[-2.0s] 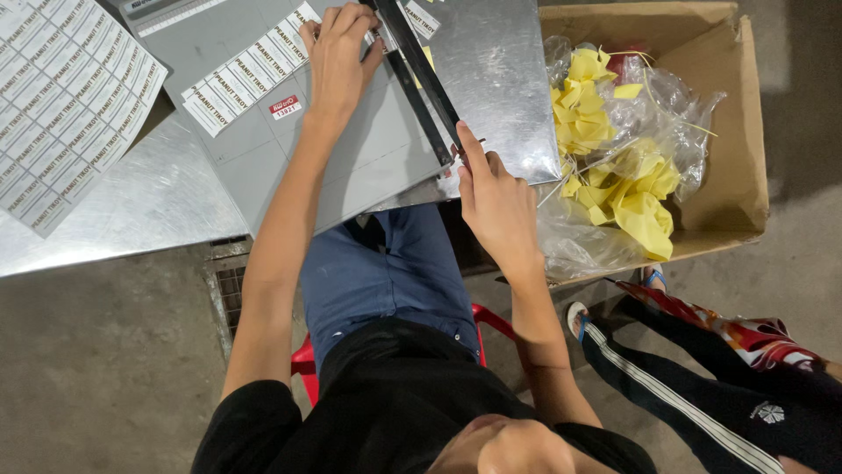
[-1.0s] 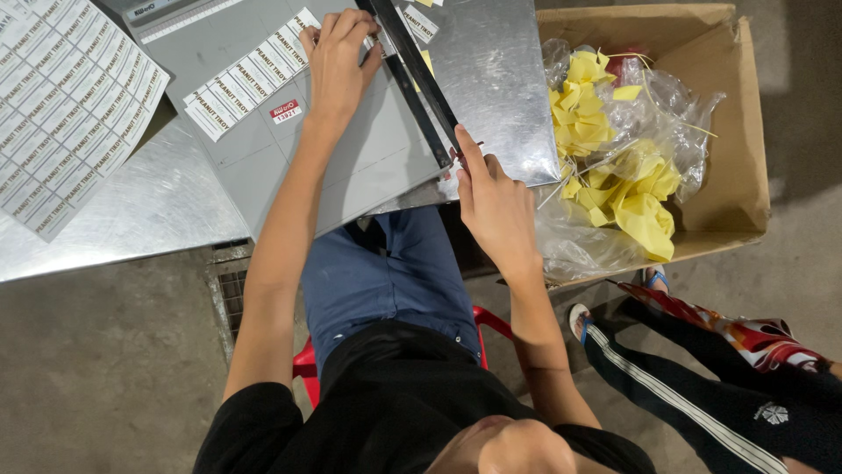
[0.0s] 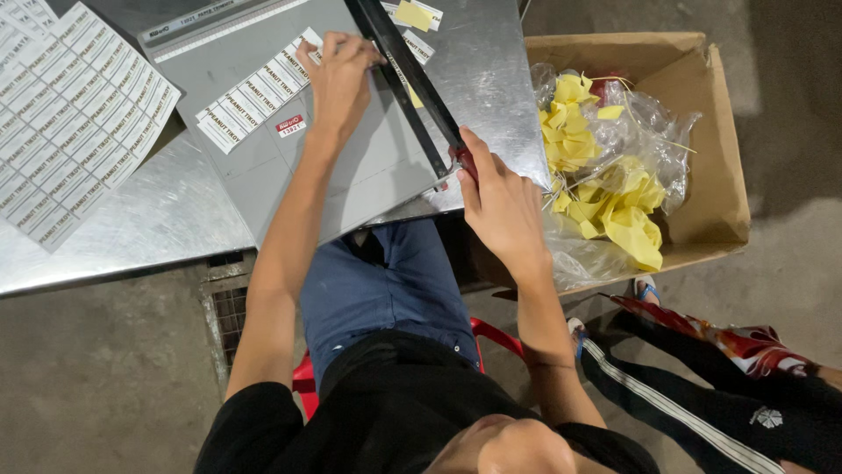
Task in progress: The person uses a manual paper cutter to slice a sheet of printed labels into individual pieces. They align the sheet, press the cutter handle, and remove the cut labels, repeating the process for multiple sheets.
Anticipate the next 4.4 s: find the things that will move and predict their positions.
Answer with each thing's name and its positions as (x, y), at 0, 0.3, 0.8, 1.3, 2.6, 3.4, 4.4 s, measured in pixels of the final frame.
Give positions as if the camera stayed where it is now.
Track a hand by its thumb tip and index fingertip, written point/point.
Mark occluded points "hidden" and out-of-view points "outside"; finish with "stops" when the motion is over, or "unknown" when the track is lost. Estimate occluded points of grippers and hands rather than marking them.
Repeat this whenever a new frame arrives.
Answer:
paper cutter blade arm with red handle: (434, 105) (434, 106) (434, 106) (434, 107) (433, 111) (434, 111) (435, 131)
left hand: (361, 67)/(376, 60) (374, 62)/(367, 56) (372, 67)/(374, 62) stops
right hand: (462, 172)/(466, 124) (491, 184)/(476, 124) (400, 70)/(412, 61) (446, 163)/(465, 112) (446, 173)/(454, 121) (445, 174)/(454, 123) (443, 183)/(453, 136)

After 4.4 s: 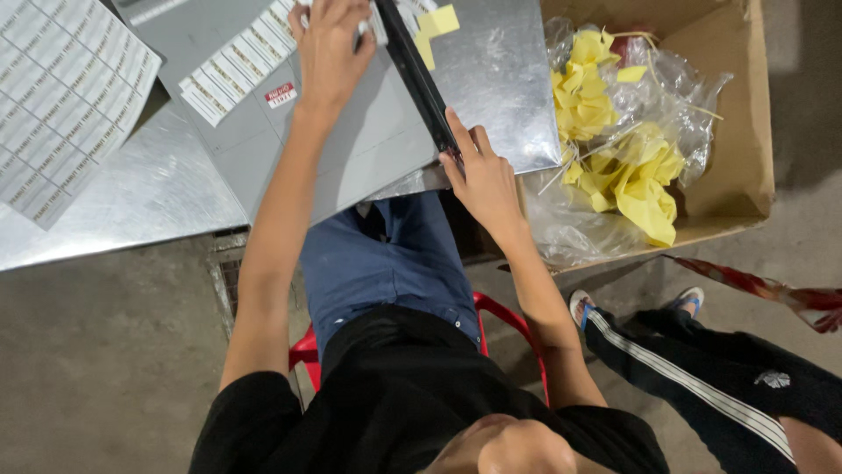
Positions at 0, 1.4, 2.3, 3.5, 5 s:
paper cutter blade arm with red handle: (432, 99) (424, 81) (424, 81) (427, 90) hidden
long strip of printed labels: hidden (258, 41) (331, 89) (349, 93) (346, 97)
left hand: (363, 33)/(366, 13) (282, 45)/(247, 19) (336, 67)/(339, 51) (387, 82)/(389, 53) (390, 85)/(388, 59)
right hand: (441, 156)/(451, 105) (416, 30)/outside (415, 104)/(435, 82) (453, 163)/(461, 105) unknown

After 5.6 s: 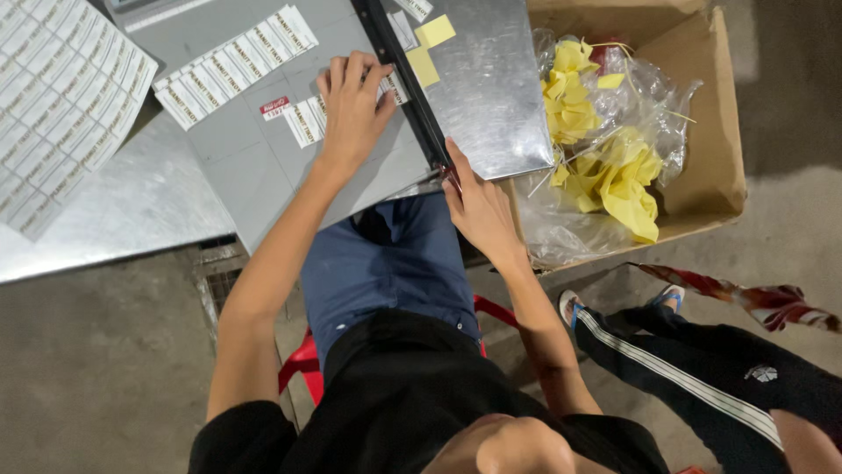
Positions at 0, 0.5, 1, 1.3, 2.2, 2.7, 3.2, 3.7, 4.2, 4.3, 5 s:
paper cutter blade arm with red handle: (420, 108) (426, 97) (427, 99) (429, 99) (434, 104) (433, 108) (432, 104) (438, 106) (435, 104) (434, 105) (424, 101)
long strip of printed labels: (346, 105) (346, 108) (358, 100) (361, 94) stops
cut white printed label: hidden hidden hidden hidden hidden hidden (443, 38) (452, 54) stops
right hand: (445, 185)/(452, 134) (455, 169)/(466, 118) (453, 170)/(465, 123) (453, 170)/(463, 124) (455, 171)/(462, 125) (454, 173)/(462, 132) (436, 31)/(444, 6) (456, 177)/(475, 132) (456, 176)/(468, 128) (457, 175)/(467, 127) (452, 179)/(463, 134)

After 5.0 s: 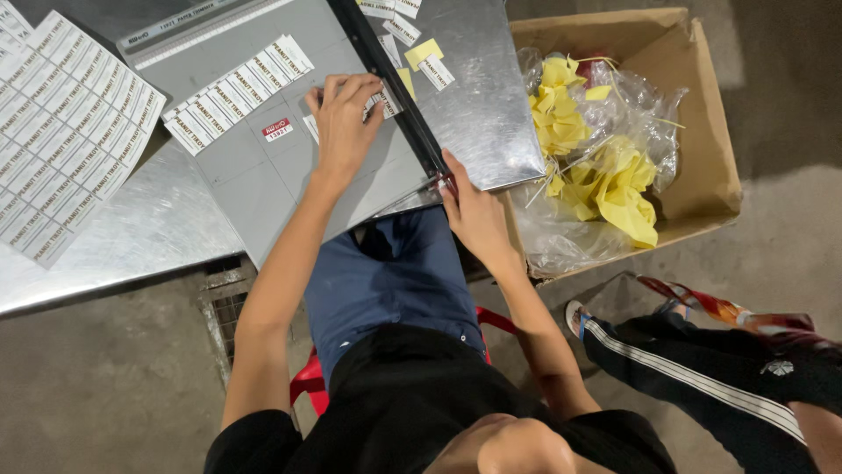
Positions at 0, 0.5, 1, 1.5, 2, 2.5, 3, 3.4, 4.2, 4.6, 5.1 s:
long strip of printed labels: (353, 115) (355, 111) (363, 107) (368, 105) (368, 101) stops
right hand: (443, 190)/(451, 146) (452, 171)/(457, 119) (452, 109)/(441, 79) (439, 75)/(451, 41) (444, 170)/(451, 115) (444, 177)/(444, 129) (442, 178)/(442, 132) (443, 179)/(443, 134) (448, 178)/(453, 130) (449, 171)/(460, 123) (441, 170)/(455, 125)

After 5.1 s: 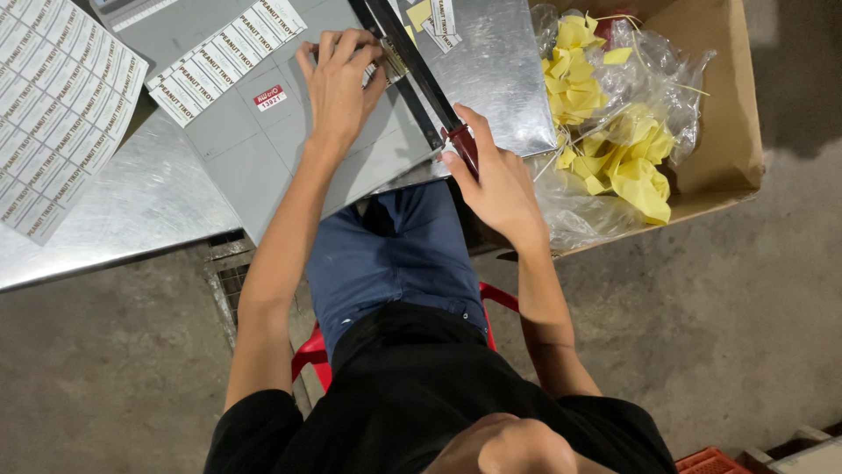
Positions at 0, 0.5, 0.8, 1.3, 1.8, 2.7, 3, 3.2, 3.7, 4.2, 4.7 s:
right hand: (449, 151)/(465, 101) (424, 33)/(421, 13) (458, 51)/(460, 8) (451, 148)/(458, 92) (454, 157)/(454, 105) (452, 157)/(454, 107) (450, 159)/(454, 108) (451, 158)/(453, 109) (451, 159)/(452, 110) (455, 165)/(456, 114) (460, 153)/(470, 96)

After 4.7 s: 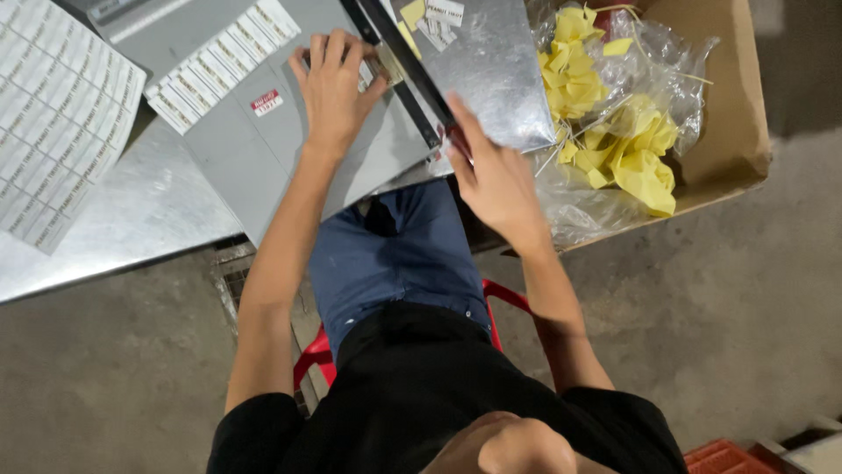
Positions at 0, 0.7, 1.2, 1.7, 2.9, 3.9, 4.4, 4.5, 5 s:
long strip of printed labels: (374, 71) (375, 65) (380, 63) (383, 65) (384, 70) (383, 71) (392, 82) (408, 83) hidden
left hand: (381, 80)/(369, 55) (376, 76)/(369, 57) (374, 75)/(373, 58) (376, 77)/(374, 60) (377, 75)/(376, 59) (378, 76)/(377, 60) (384, 92)/(383, 69) (399, 100)/(395, 77) (433, 106)/(436, 79)
right hand: (451, 150)/(457, 92) (383, 79)/(410, 21) (463, 89)/(456, 78) (448, 153)/(451, 97) (446, 157)/(453, 104) (446, 161)/(452, 113) (452, 164)/(469, 115) (473, 158)/(490, 106) (478, 235)/(466, 246)

